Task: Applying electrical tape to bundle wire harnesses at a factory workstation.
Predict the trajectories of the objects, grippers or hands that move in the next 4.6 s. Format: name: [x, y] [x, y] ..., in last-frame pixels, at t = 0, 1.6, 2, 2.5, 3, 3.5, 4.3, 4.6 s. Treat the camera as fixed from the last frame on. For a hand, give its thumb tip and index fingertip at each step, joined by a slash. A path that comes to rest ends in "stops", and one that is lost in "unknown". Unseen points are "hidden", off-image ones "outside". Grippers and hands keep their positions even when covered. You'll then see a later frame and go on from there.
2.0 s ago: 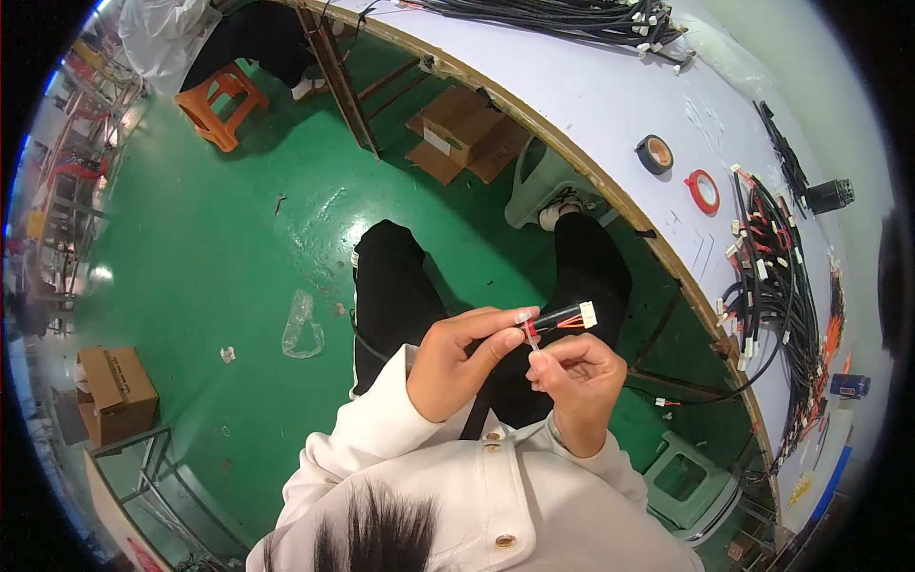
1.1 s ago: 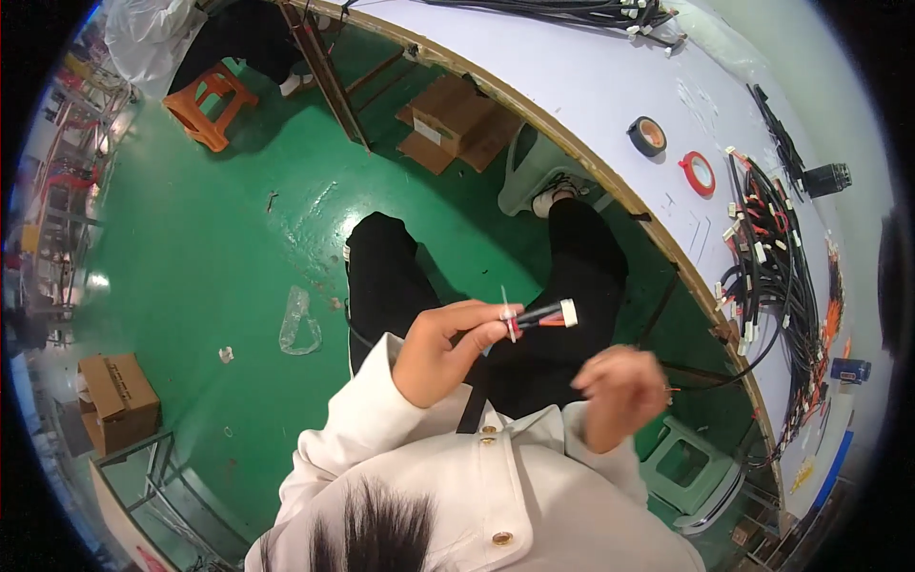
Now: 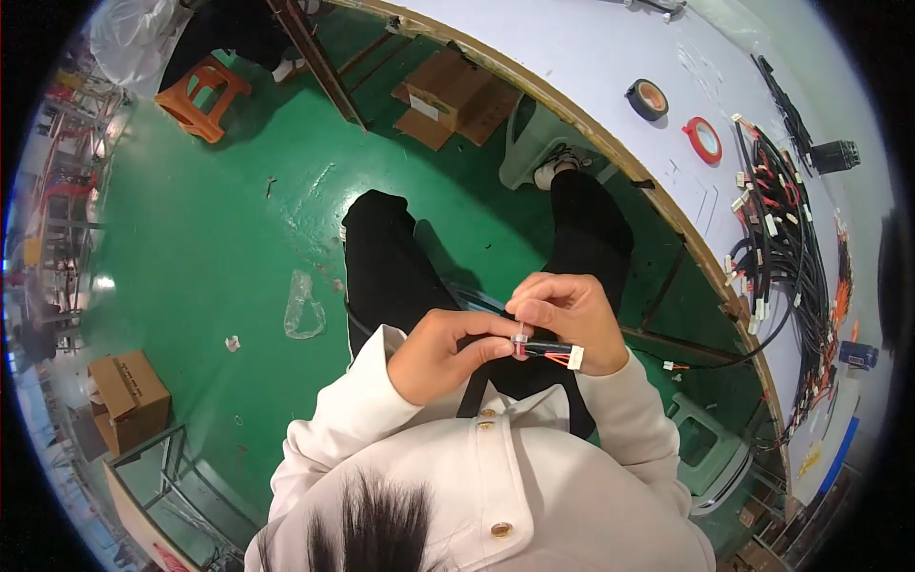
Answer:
black wire harness with white connectors: [540, 349] [517, 325] [509, 298] [484, 306] [477, 341] [437, 352] [214, 376] [357, 400]
left hand: [509, 353]/[522, 337] [498, 345]/[509, 325] [497, 326]/[505, 301] [466, 340]/[476, 310] [447, 384]/[467, 358] [411, 379]/[427, 347] [155, 390]/[149, 380] [330, 356]/[317, 337]
right hand: [522, 310]/[511, 298] [494, 274]/[500, 285] [544, 277]/[509, 251] [493, 230]/[490, 250] [452, 302]/[488, 296] [400, 285]/[427, 294] [406, 302]/[396, 288] [417, 358]/[412, 344]

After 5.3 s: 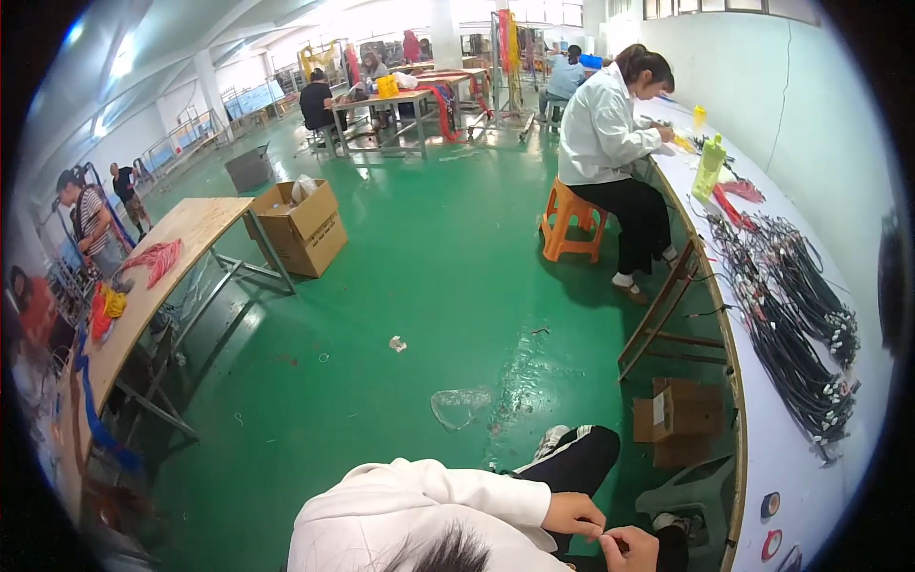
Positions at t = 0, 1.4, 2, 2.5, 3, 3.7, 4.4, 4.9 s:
black wire harness with white connectors: [600, 535] [637, 505] [648, 510] [639, 526] [644, 522] [627, 490] [622, 494] [632, 523]
black electrical tape roll: [771, 505] [771, 505] [642, 533] [642, 520] [642, 526] [622, 493] [631, 501] [637, 508]
left hand: [598, 534]/[585, 539] [633, 503]/[637, 515] [641, 507]/[655, 488] [626, 523]/[652, 495] [634, 521]/[659, 493] [612, 495]/[641, 477] [612, 498]/[620, 488] [624, 515]/[610, 524]
right hand: [611, 536]/[614, 534] [761, 520]/[784, 503] [640, 534]/[637, 528] [627, 533]/[635, 506] [621, 542]/[635, 517] [630, 489]/[624, 479] [648, 501]/[632, 499] [628, 516]/[644, 492]

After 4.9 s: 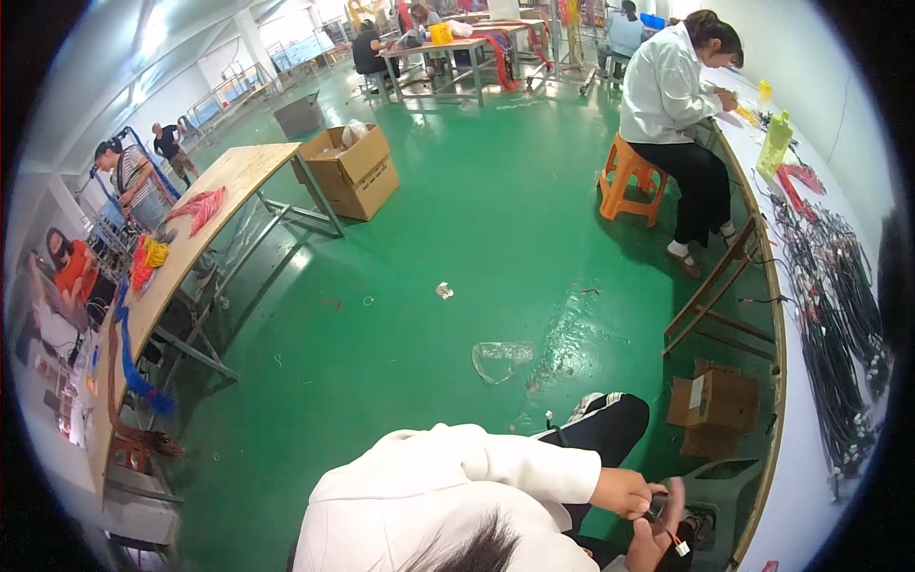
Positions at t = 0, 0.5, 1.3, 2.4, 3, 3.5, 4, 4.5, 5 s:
black wire harness with white connectors: [650, 519] [655, 495] [656, 518] [650, 523] [656, 509] [656, 503] [653, 500] [670, 422] [637, 363]
black electrical tape roll: [659, 505] [676, 484] [648, 536] [664, 516] [638, 527] [642, 519] [632, 518] [710, 556] outside
left hand: [645, 508]/[629, 516] [644, 498]/[645, 493] [647, 512]/[647, 506] [650, 513]/[632, 524] [647, 503]/[660, 501] [649, 500]/[661, 498] [643, 496]/[656, 491] [667, 419]/[662, 436] [652, 331]/[653, 347]
right hand: [648, 511]/[670, 487] [682, 525]/[668, 502] [666, 529]/[650, 523] [644, 532]/[676, 500] [647, 528]/[649, 509] [649, 517]/[656, 503] [652, 507]/[643, 506] [711, 541]/[712, 543] [736, 564]/[738, 564]

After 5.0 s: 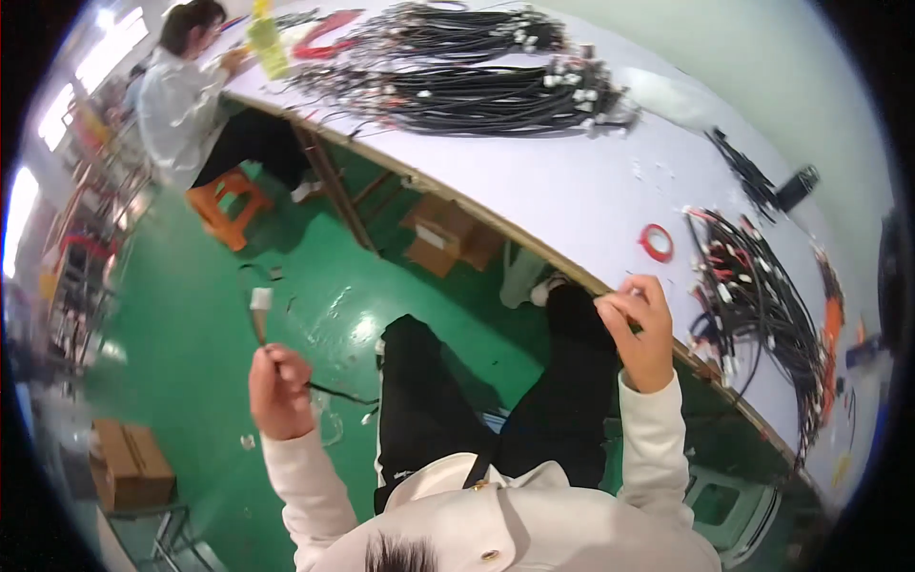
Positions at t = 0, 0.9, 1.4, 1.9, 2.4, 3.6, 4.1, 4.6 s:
black wire harness with white connectors: [293, 380] [316, 418] [452, 73] hidden hidden hidden hidden hidden
black electrical tape roll: [633, 309] [635, 224] stops
black wire harness with white connectors: [758, 350] [758, 350] [758, 350] [742, 290] [758, 307] [372, 346] [251, 360] [372, 365]
left hand: [268, 352]/[284, 356] [103, 331]/[111, 393] [164, 157]/[171, 133] [471, 286]/[482, 282] [596, 355]/[613, 337] [331, 314]/[342, 296] [230, 337]/[223, 332] [362, 345]/[355, 334]
right hand: [614, 308]/[616, 305] [433, 414]/[408, 334] [636, 96]/[641, 71] [734, 285]/[740, 275] [759, 335]/[764, 317] [400, 357]/[391, 355] [291, 356]/[271, 338] [377, 355]/[373, 358]

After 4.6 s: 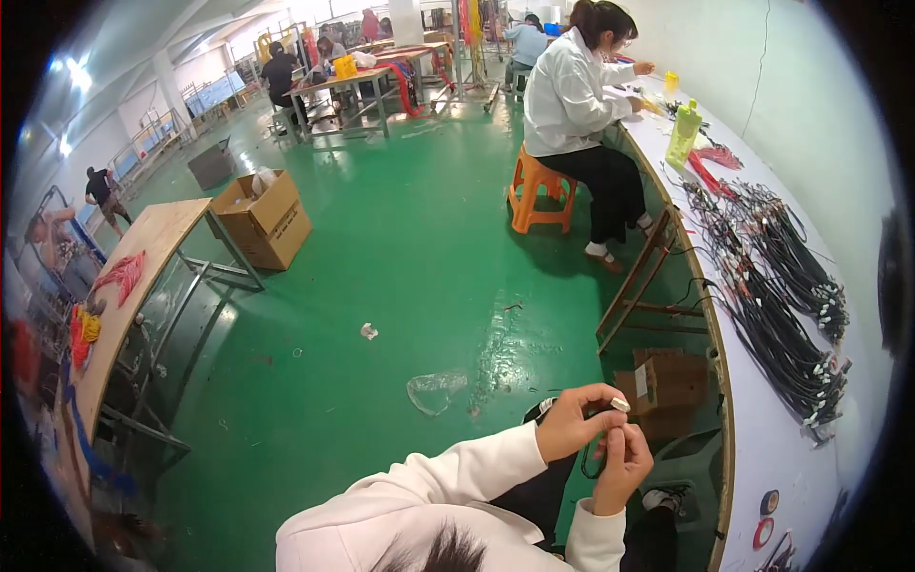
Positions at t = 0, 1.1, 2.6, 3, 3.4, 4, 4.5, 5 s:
black electrical tape roll: [769, 502] [769, 502] [769, 502] [769, 502] [769, 502] [769, 502] [769, 501] [649, 544]
black wire harness with white connectors: [608, 433] [636, 471] [645, 497] [643, 491] [647, 502] [651, 515] [662, 503] [649, 500]
left hand: [619, 417]/[622, 406] [654, 453]/[655, 441] [644, 497]/[637, 504] [637, 496]/[626, 502] [639, 504]/[629, 511] [641, 516]/[632, 520] [652, 505]/[643, 512] [644, 501]/[641, 504]
right hand: [615, 431]/[608, 429] [640, 469]/[631, 475] [661, 490]/[651, 498] [651, 493]/[642, 493] [670, 513]/[645, 506] [662, 514]/[651, 512] [774, 502]/[778, 509] [655, 547]/[651, 539]

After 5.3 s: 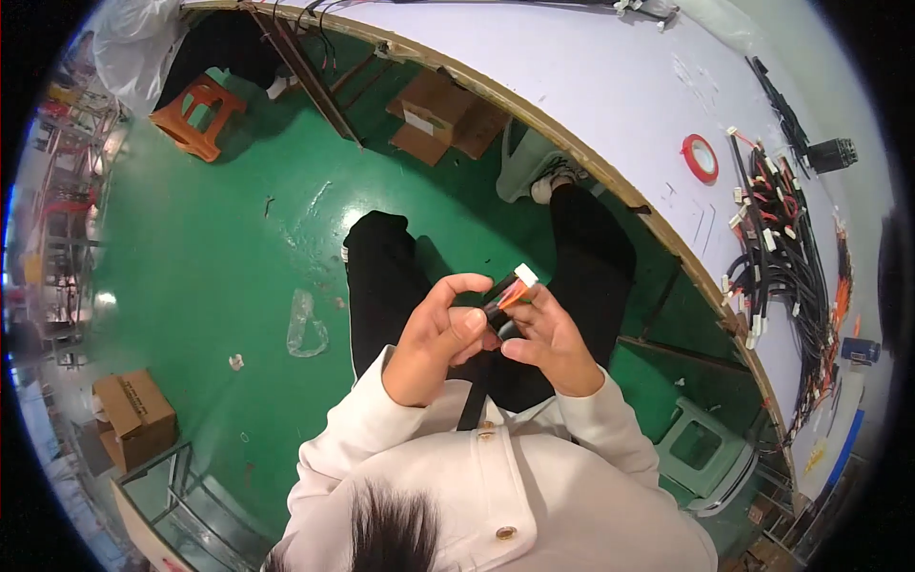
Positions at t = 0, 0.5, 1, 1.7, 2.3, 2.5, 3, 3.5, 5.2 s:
black electrical tape roll: [505, 326] [504, 337] [502, 336] [508, 347] [505, 335] [479, 322] [485, 308] [489, 335] [485, 300]
black wire harness with white connectors: [492, 306] [492, 313] [493, 328] [495, 332] [483, 319] [468, 315] [491, 333] [474, 318] [474, 325]
left hand: [481, 311]/[485, 284] [486, 317]/[476, 303] [491, 340]/[478, 329] [494, 339]/[502, 324] [473, 333]/[477, 325] [462, 329]/[469, 324] [480, 332]/[484, 351] [467, 323]/[469, 334] [466, 335]/[469, 333]
right hand: [508, 344]/[503, 308] [506, 348]/[493, 340] [504, 359]/[486, 307] [508, 370]/[490, 319] [525, 341]/[498, 335] [525, 326]/[488, 326] [500, 342]/[491, 279] [488, 361]/[477, 313] [513, 372]/[489, 365]

